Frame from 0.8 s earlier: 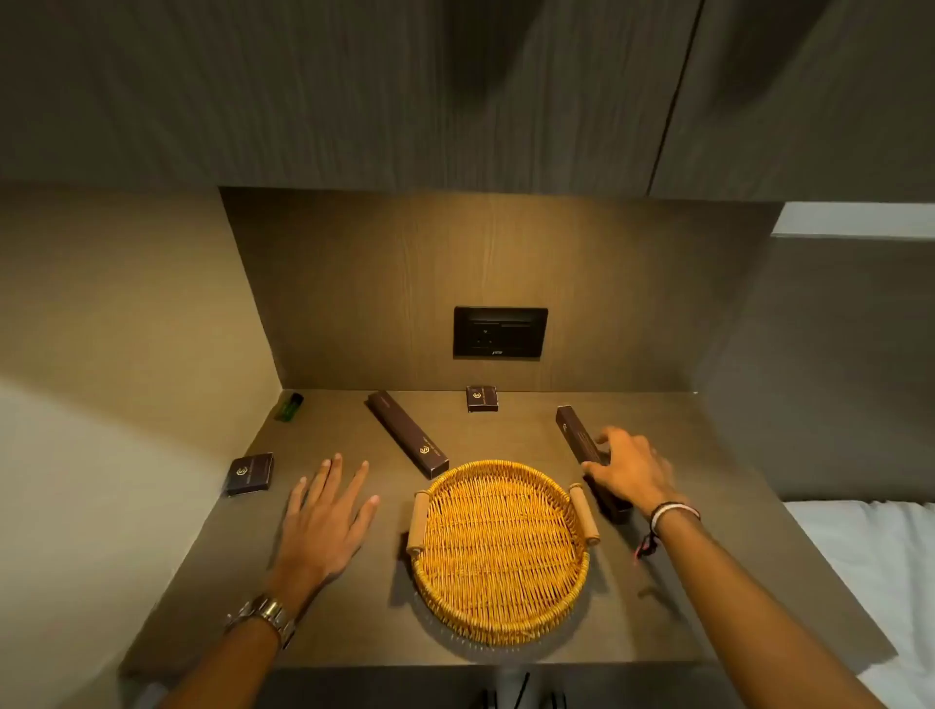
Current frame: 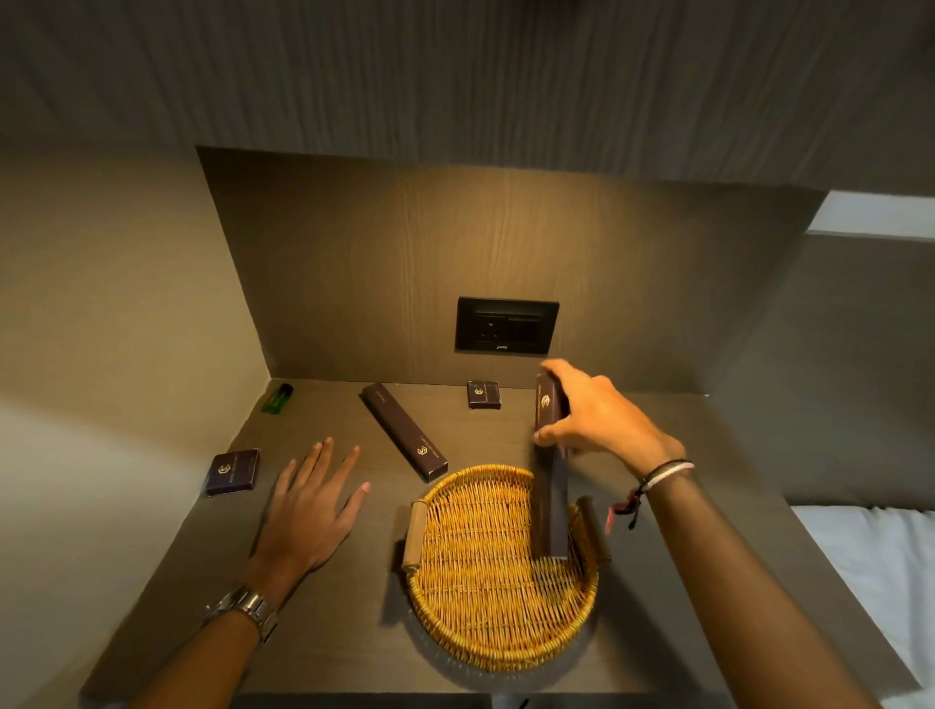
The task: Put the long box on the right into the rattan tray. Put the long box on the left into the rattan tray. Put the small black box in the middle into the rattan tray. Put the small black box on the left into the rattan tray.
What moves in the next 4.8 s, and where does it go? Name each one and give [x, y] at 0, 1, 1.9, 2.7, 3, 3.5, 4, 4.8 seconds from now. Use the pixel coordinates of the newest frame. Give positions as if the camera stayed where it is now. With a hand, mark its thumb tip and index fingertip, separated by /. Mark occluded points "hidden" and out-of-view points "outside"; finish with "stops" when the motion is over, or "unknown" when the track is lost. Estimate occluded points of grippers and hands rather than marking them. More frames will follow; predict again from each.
long dark brown box: [403, 431] [403, 431] [484, 416] [474, 500] stops
small black square box: [484, 393] [484, 393] [484, 393] hidden hidden [523, 532] [545, 554] [545, 554]
small black square box: [232, 471] [232, 471] [232, 471] [232, 471] [232, 471] [232, 471] [251, 475] [392, 495]
round rattan tray: [500, 564] [533, 527] stops
left hand: [361, 487]/[350, 447] [364, 487]/[351, 448] [356, 479]/[341, 440] [358, 481]/[343, 443] [356, 479]/[342, 443] [357, 480]/[344, 444] [242, 492]/[254, 467] [539, 510]/[540, 460]
right hand: [536, 440]/[542, 364] [582, 453]/[589, 442] [497, 474]/[505, 421] [465, 390]/[473, 372] [463, 377]/[473, 356] [516, 551]/[518, 512] [615, 441]/[620, 419] [614, 475]/[622, 443]

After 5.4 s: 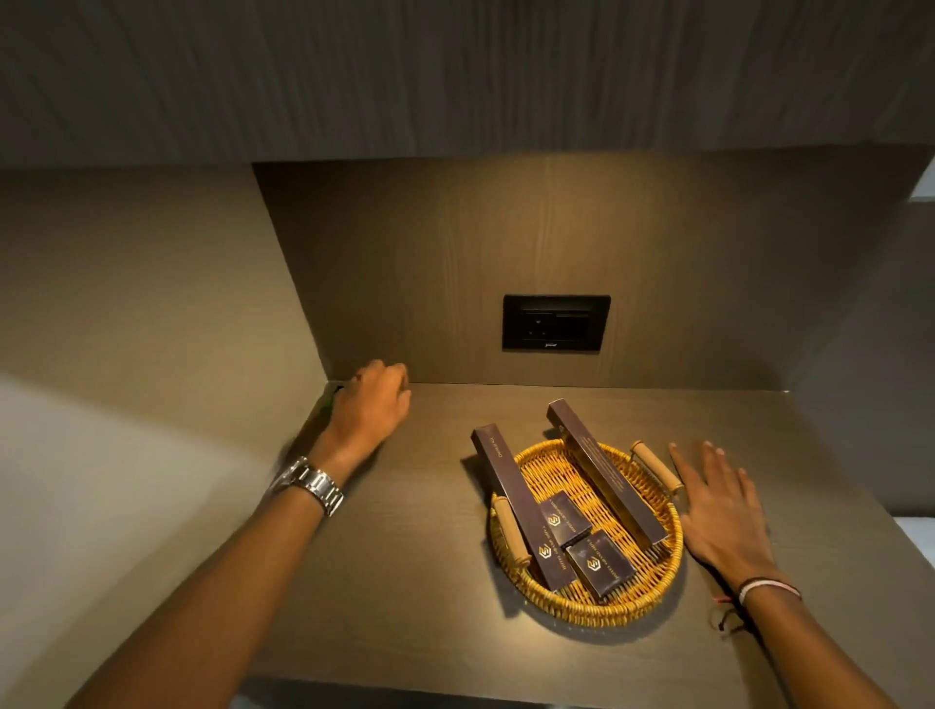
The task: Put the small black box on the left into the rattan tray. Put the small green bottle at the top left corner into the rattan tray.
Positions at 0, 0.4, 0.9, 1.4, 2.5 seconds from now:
small green bottle: [333, 396] [334, 394] [459, 387] [534, 429] [540, 461]
left hand: [407, 390]/[400, 387] [335, 414]/[339, 401] [465, 398]/[475, 378] [547, 437]/[550, 418] [477, 484]/[462, 469]
right hand: [659, 488]/[681, 440] [652, 489]/[680, 437] [661, 483]/[677, 436] [658, 485]/[677, 438] [687, 432]/[657, 429]

